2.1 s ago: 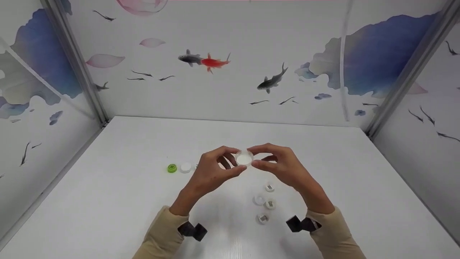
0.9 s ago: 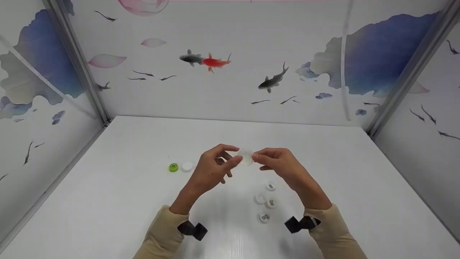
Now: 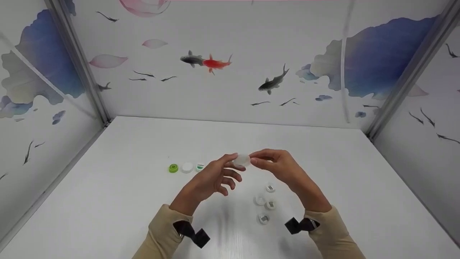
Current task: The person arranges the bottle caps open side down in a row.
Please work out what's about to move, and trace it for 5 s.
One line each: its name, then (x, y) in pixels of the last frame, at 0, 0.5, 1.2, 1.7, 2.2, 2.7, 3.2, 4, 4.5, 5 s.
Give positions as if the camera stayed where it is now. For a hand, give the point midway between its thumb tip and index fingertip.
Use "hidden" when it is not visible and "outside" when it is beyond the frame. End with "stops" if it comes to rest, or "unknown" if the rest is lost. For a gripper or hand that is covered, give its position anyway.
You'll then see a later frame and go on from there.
plain white bottle cap: (242, 160) (246, 157) (242, 160) (222, 156) (217, 159) (214, 166) stops
left hand: (245, 163) (248, 161) (242, 163) (223, 160) (219, 163) (215, 169) (214, 166) (253, 180) (266, 182) (272, 187)
right hand: (253, 161) (254, 159) (247, 163) (227, 158) (223, 161) (220, 167) (228, 166) (268, 178) (278, 187) (278, 189)

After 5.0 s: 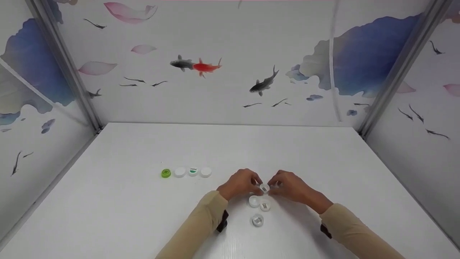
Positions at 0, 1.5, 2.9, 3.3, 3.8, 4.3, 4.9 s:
white bottle cap with QR code: (264, 189) (239, 155) (241, 159) (239, 157) (235, 165) (224, 162) (220, 161)
left hand: (265, 189) (242, 159) (244, 163) (240, 162) (239, 170) (229, 165) (224, 164)
right hand: (272, 190) (250, 155) (249, 160) (250, 158) (242, 165) (230, 164) (225, 163)

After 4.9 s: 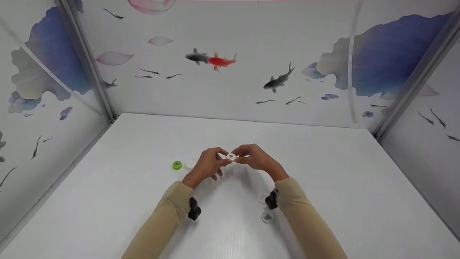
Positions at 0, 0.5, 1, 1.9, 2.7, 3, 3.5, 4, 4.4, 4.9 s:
white bottle cap with QR code: (231, 156) (231, 164) (230, 166) hidden (230, 167) (230, 167) (230, 167) hidden hidden hidden
white bottle cap with green logo: (263, 198) (263, 198) (263, 198) (263, 198) (264, 197) (264, 197) (265, 186) (265, 161) (260, 156) (256, 158)
left hand: (235, 160) (234, 166) (231, 166) (256, 180) (262, 197) (264, 199) (266, 189) (267, 164) (260, 160) (257, 161)
right hand: (237, 158) (237, 165) (237, 166) (263, 177) (269, 200) (270, 201) (269, 189) (270, 164) (265, 159) (264, 162)

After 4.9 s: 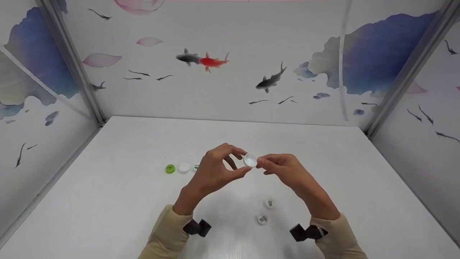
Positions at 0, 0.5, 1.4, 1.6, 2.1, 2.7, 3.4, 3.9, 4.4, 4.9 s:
white bottle cap with green logo: (250, 160) (253, 157) (251, 157) (253, 158) (246, 165) (239, 166) (241, 169) stops
left hand: (251, 163) (251, 158) (251, 162) (253, 162) (248, 170) (241, 168) (242, 172) (241, 169) (254, 185) (264, 197)
right hand: (258, 163) (260, 161) (261, 158) (261, 159) (254, 165) (244, 167) (247, 170) (249, 171) (266, 187) (276, 201)

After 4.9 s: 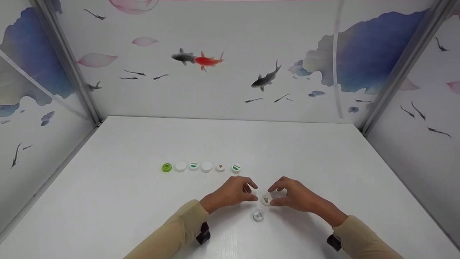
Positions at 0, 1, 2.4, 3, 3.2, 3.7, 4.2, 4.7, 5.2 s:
cream-white bottle cap with QR code: (267, 199) (265, 190) (252, 155) (255, 153) (253, 154) (254, 154) (256, 156) (256, 159) (252, 166)
left hand: (260, 194) (268, 190) (255, 157) (250, 152) (253, 158) (255, 159) (257, 160) (258, 162) (253, 168)
right hand: (272, 197) (273, 191) (262, 155) (261, 155) (261, 157) (262, 154) (263, 157) (260, 161) (256, 167)

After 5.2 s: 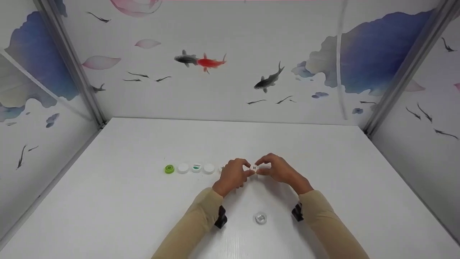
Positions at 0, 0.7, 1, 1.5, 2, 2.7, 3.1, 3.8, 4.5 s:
white bottle cap with gray interior: (260, 217) (260, 217) (260, 217) (260, 217) (260, 216) (259, 193) (257, 185) (254, 185) (255, 188)
left hand: (255, 170) (251, 173) (252, 190) (255, 214) (260, 216) (262, 196) (258, 187) (254, 185) (255, 188)
right hand: (259, 169) (260, 171) (263, 182) (267, 213) (266, 218) (265, 195) (265, 186) (261, 187) (261, 188)

